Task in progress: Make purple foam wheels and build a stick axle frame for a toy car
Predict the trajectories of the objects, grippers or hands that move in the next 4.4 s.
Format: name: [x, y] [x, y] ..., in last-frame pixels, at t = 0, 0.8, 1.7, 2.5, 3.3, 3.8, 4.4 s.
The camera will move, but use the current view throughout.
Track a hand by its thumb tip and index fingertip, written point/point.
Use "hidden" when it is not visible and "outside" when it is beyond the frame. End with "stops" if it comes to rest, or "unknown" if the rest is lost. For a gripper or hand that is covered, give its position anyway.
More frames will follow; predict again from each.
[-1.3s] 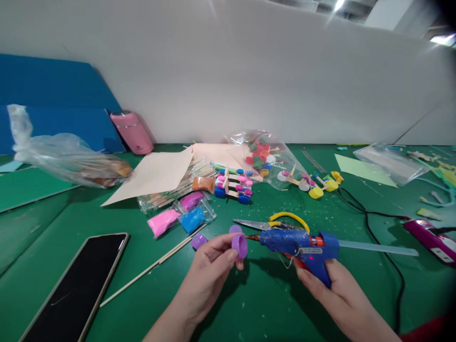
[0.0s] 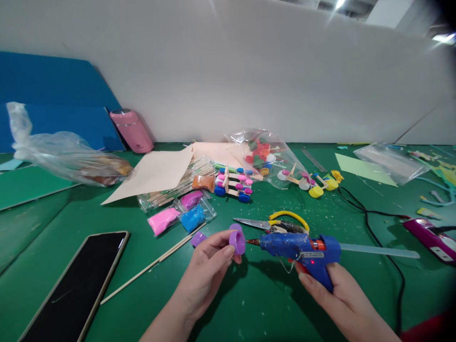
blue hot glue gun: [304, 252] [305, 258] [307, 261] [305, 256] [303, 246] [303, 244] [305, 254]

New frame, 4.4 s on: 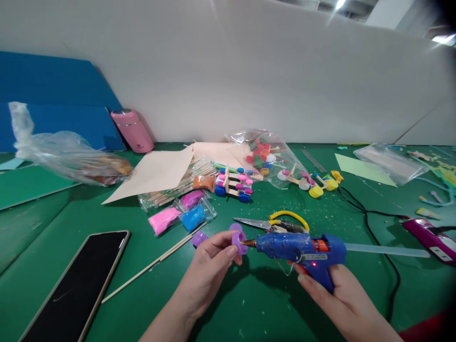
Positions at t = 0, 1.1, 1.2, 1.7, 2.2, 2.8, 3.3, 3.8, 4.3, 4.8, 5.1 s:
blue hot glue gun: [305, 253] [307, 259] [308, 258] [306, 252] [307, 256] [307, 255] [327, 218] [319, 207] stops
purple round cap: [239, 243] [238, 241] [238, 240] [239, 242] [238, 241] [239, 242] [239, 241] [221, 228] [215, 226] [227, 233] [233, 236]
left hand: [238, 246]/[244, 236] [235, 244]/[241, 236] [234, 244]/[241, 236] [235, 245]/[243, 237] [235, 243]/[242, 235] [235, 243]/[243, 236] [236, 242]/[243, 236] [218, 230]/[225, 224] [213, 228]/[221, 223] [227, 235]/[230, 226] [236, 242]/[237, 232]
right hand: [300, 276]/[294, 270] [306, 280]/[300, 279] [306, 281]/[300, 278] [305, 274]/[299, 271] [307, 281]/[300, 273] [305, 277]/[299, 271] [322, 235]/[320, 239] [319, 212]/[329, 207] [237, 237]/[224, 230] [249, 235]/[243, 218] [247, 245]/[239, 224]

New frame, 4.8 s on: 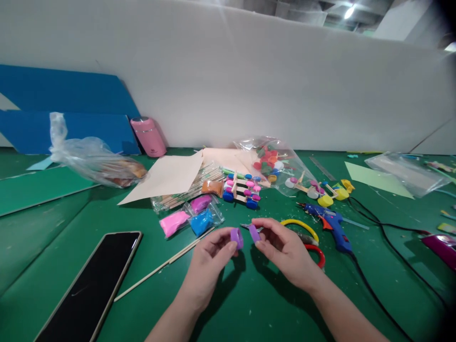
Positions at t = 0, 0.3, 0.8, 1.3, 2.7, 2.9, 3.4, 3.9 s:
purple round cap: [237, 238] [242, 242] [245, 244] [246, 245] [241, 243] [243, 244] [250, 246] [251, 246]
left hand: [237, 241]/[240, 232] [245, 248]/[246, 238] [245, 252]/[248, 239] [246, 252]/[248, 238] [243, 241]/[246, 243] [245, 245]/[248, 244] [247, 257]/[254, 237] [247, 257]/[254, 238]
right hand: [259, 241]/[252, 224] [256, 252]/[249, 230] [255, 256]/[248, 234] [255, 257]/[249, 235] [254, 256]/[248, 229] [254, 255]/[249, 228] [257, 255]/[251, 236] [257, 257]/[252, 236]

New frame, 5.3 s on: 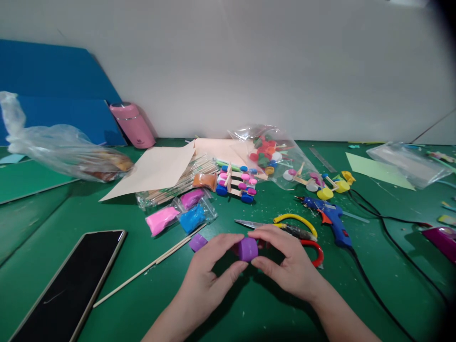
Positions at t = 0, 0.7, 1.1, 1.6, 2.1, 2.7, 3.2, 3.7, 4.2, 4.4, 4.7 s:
purple round cap: [244, 250] [244, 250] [240, 249] [239, 251] [239, 253] [239, 253] [239, 254] [245, 250] [249, 237] [237, 255] [203, 255]
purple round cap: [252, 249] [252, 249] [247, 249] [246, 251] [247, 252] [246, 252] [247, 253] [253, 250] [257, 238] [247, 256] [212, 255]
left hand: [242, 263]/[247, 241] [243, 262]/[248, 242] [241, 251]/[243, 243] [243, 252]/[244, 249] [244, 253]/[243, 251] [243, 252]/[242, 253] [243, 254]/[242, 254] [239, 250]/[242, 246] [212, 262]/[214, 254] [238, 262]/[244, 262] [204, 257]/[213, 264]
right hand: [253, 263]/[248, 238] [253, 262]/[247, 237] [249, 264]/[243, 235] [246, 267]/[243, 240] [247, 266]/[242, 242] [247, 269]/[242, 241] [247, 269]/[243, 243] [252, 260]/[250, 238] [255, 249]/[254, 232] [244, 269]/[243, 243] [232, 289]/[229, 246]

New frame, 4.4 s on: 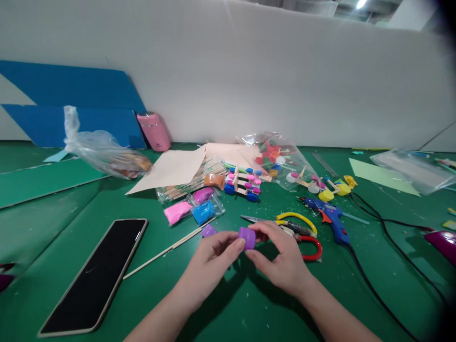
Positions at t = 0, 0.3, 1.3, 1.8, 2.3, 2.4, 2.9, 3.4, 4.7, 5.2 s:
purple round cap: [244, 237] [216, 234] [198, 222] [227, 230] [241, 241] [246, 248] [243, 238] stops
purple round cap: [252, 238] [223, 234] [207, 220] [235, 231] [248, 242] [254, 248] [249, 238] stops
purple double-cap wheel: [208, 232] [208, 232] [208, 232] [208, 232] [208, 232] [208, 232] [210, 233] [216, 238] stops
scissors with red and yellow handles: [292, 232] [292, 232] [292, 232] [292, 232] [292, 232] [292, 232] [292, 232] [292, 232] [286, 230] [308, 232]
left hand: [244, 241]/[249, 244] [217, 235]/[224, 241] [198, 222]/[209, 229] [227, 230]/[234, 241] [243, 239]/[249, 252] [249, 244]/[253, 258] [215, 254]/[215, 231] [213, 244]/[220, 231] [218, 248]/[221, 228] [218, 245]/[224, 229]
right hand: [249, 249]/[248, 229] [239, 264]/[236, 231] [307, 329]/[292, 304] [266, 303]/[267, 254] [334, 285]/[333, 254] [300, 277]/[297, 245] [247, 248]/[240, 228] [244, 245]/[241, 220] [303, 244]/[295, 224] [309, 249]/[306, 227]

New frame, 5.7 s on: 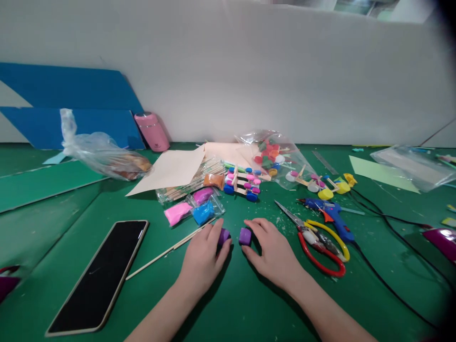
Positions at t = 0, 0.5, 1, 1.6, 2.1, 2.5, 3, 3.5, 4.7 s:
purple round cap: [242, 237] [245, 236] [245, 236] [247, 235] [250, 242] [251, 246] [251, 246] [247, 239] [247, 240]
left hand: [228, 239]/[226, 221] [225, 247]/[228, 231] [234, 246]/[224, 231] [234, 240]/[226, 228] [245, 247]/[250, 230] [250, 252]/[254, 237] [253, 255]/[255, 236] [246, 242]/[250, 232] [174, 247]/[176, 256]
right hand: [248, 244]/[244, 223] [244, 244]/[248, 229] [248, 245]/[251, 237] [251, 242]/[249, 231] [264, 248]/[258, 224] [267, 239]/[265, 245] [270, 236]/[270, 256] [362, 223]/[393, 208] [271, 246]/[264, 238]

